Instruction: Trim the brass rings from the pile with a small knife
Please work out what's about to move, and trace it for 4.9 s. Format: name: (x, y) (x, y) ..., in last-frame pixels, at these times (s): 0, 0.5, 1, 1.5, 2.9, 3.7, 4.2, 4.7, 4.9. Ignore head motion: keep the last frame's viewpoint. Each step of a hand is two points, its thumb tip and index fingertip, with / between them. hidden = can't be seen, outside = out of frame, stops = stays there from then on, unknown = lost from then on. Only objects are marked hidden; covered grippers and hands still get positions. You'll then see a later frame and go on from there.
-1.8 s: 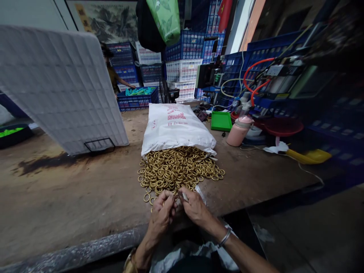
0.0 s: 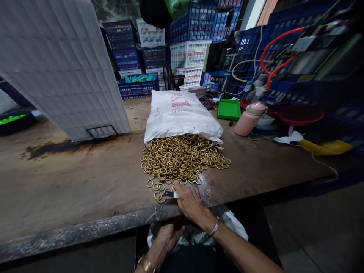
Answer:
small knife with white-wrapped handle: (174, 195) (168, 197) (167, 195) (172, 190) (194, 192) (176, 193) (159, 186) (166, 190) (173, 196)
brass ring: hidden hidden hidden hidden (184, 197) (180, 216) (154, 226) hidden hidden
left hand: (180, 213)/(180, 209) (184, 223)/(185, 228) unknown
right hand: (180, 196)/(174, 190) (174, 197)/(168, 190) (175, 195)/(169, 189) (177, 195)/(172, 190) (188, 190)/(186, 196) (184, 197)/(175, 190) (162, 189)/(163, 184) (170, 192)/(165, 188) (175, 198)/(170, 194)

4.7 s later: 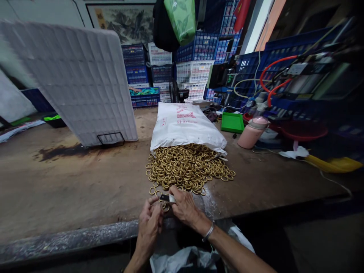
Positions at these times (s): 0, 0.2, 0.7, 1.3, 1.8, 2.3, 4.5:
small knife with white-wrapped handle: (170, 198) (177, 205) (189, 201) (184, 209) (182, 209) (173, 201) (193, 196)
brass ring: hidden hidden (181, 206) (177, 204) (176, 205) (158, 210) hidden
left hand: (162, 201)/(159, 197) (174, 203)/(173, 206) (181, 204)/(182, 215) (181, 203)/(179, 211) (178, 205)/(179, 212) (158, 208)/(161, 216) (183, 203)/(184, 204)
right hand: (175, 201)/(170, 196) (180, 207)/(175, 203) (181, 199)/(183, 205) (189, 214)/(181, 211) (190, 217)/(181, 209) (178, 206)/(173, 201) (183, 196)/(185, 202)

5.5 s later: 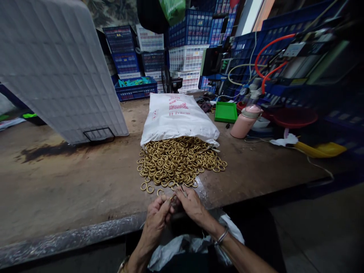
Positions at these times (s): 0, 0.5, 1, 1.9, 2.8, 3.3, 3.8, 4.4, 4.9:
small knife with white-wrapped handle: (184, 191) (174, 202) (172, 202) (161, 195) (175, 195) (178, 191) (172, 204) (161, 195) (153, 193)
brass ring: (173, 198) (167, 200) (163, 200) (157, 215) hidden hidden hidden hidden hidden
brass ring: hidden hidden hidden hidden (166, 201) (168, 201) (164, 202) (151, 207) hidden
bunch of brass rings: hidden hidden hidden (151, 236) hidden hidden hidden (146, 229) (132, 222)
left hand: (172, 197)/(172, 206) (170, 200)/(170, 206) (169, 201)/(169, 210) (157, 210)/(162, 220) (166, 202)/(167, 205) (167, 201)/(169, 208) (167, 200)/(166, 206) (149, 208)/(152, 213) (134, 205)/(137, 210)
right hand: (176, 191)/(177, 199) (182, 209)/(174, 201) (180, 209)/(172, 203) (165, 198)/(161, 191) (168, 198)/(171, 201) (172, 195)/(171, 200) (179, 210)/(170, 204) (169, 200)/(163, 194) (156, 196)/(155, 189)

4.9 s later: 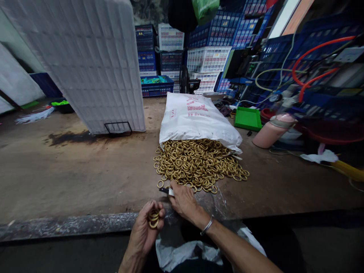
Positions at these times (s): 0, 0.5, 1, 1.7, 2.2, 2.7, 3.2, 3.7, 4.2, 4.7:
small knife with white-wrapped handle: (169, 192) (195, 192) (200, 196) (194, 202) (195, 194) (187, 187) (193, 191) (190, 190) (202, 189) (200, 190)
brass ring: hidden (185, 202) (190, 200) (190, 198) (194, 209) hidden hidden hidden hidden hidden
bunch of brass rings: (153, 218) hidden hidden hidden hidden (176, 219) (177, 212) (174, 214) hidden hidden
left hand: (155, 201)/(157, 207) (182, 202)/(182, 197) (194, 203)/(193, 207) (195, 197)/(190, 203) (192, 208)/(192, 217) (182, 203)/(183, 198) (184, 199)/(181, 198) (179, 194)/(178, 197) (193, 202)/(195, 195) (194, 198)/(195, 203)
right hand: (172, 195)/(171, 188) (187, 200)/(189, 200) (191, 198)/(193, 205) (200, 208)/(192, 203) (201, 198)/(195, 195) (193, 192)/(191, 186) (200, 196)/(194, 190) (192, 193)/(191, 190) (193, 197)/(196, 197) (192, 192)/(194, 201)

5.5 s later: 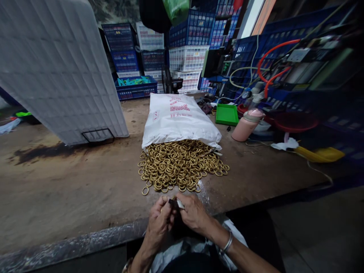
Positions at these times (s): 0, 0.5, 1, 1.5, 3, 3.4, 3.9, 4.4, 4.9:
small knife with white-wrapped handle: (179, 204) (183, 193) (182, 178) (188, 182) (182, 198) (178, 200) (178, 197) (173, 196) (177, 197)
brass ring: (171, 201) (174, 209) (168, 205) hidden hidden hidden hidden hidden hidden
brass ring: hidden hidden hidden hidden (172, 196) (170, 196) (177, 239) hidden hidden
bunch of brass rings: hidden hidden (163, 222) (165, 213) hidden hidden (169, 261) hidden hidden
left hand: (172, 200)/(172, 206) (175, 207)/(175, 218) (168, 202)/(170, 205) (168, 198)/(168, 200) (170, 196)/(171, 203) (171, 198)/(170, 203) (181, 236)/(179, 244) (178, 228)/(174, 219) (177, 230)/(176, 237)
right hand: (183, 208)/(176, 207) (191, 200)/(184, 196) (189, 182)/(183, 176) (185, 182)/(183, 184) (180, 199)/(176, 201) (185, 207)/(175, 200) (182, 202)/(175, 197) (174, 200)/(174, 194) (179, 200)/(173, 198)

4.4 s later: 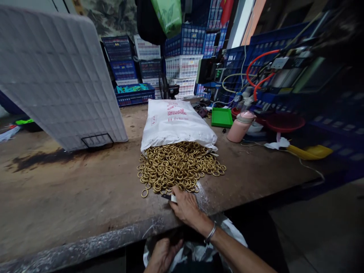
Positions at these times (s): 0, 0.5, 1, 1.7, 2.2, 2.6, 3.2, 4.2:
small knife with white-wrapped handle: (172, 198) (176, 198) (183, 204) (184, 196) (184, 198) (178, 207) (173, 197) hidden
brass ring: hidden hidden (175, 208) (175, 205) (174, 207) (170, 205) (164, 212) hidden
left hand: (178, 231)/(174, 222) (177, 231)/(176, 239) (179, 208)/(178, 213) (176, 204)/(177, 209) (174, 206)/(174, 212) (172, 204)/(172, 209) (163, 214)/(166, 219) (168, 205)/(169, 199)
right hand: (174, 201)/(173, 195) (178, 201)/(172, 199) (177, 204)/(175, 207) (177, 199)/(177, 204) (177, 199)/(176, 205) (183, 213)/(176, 211) (179, 202)/(174, 194) unknown

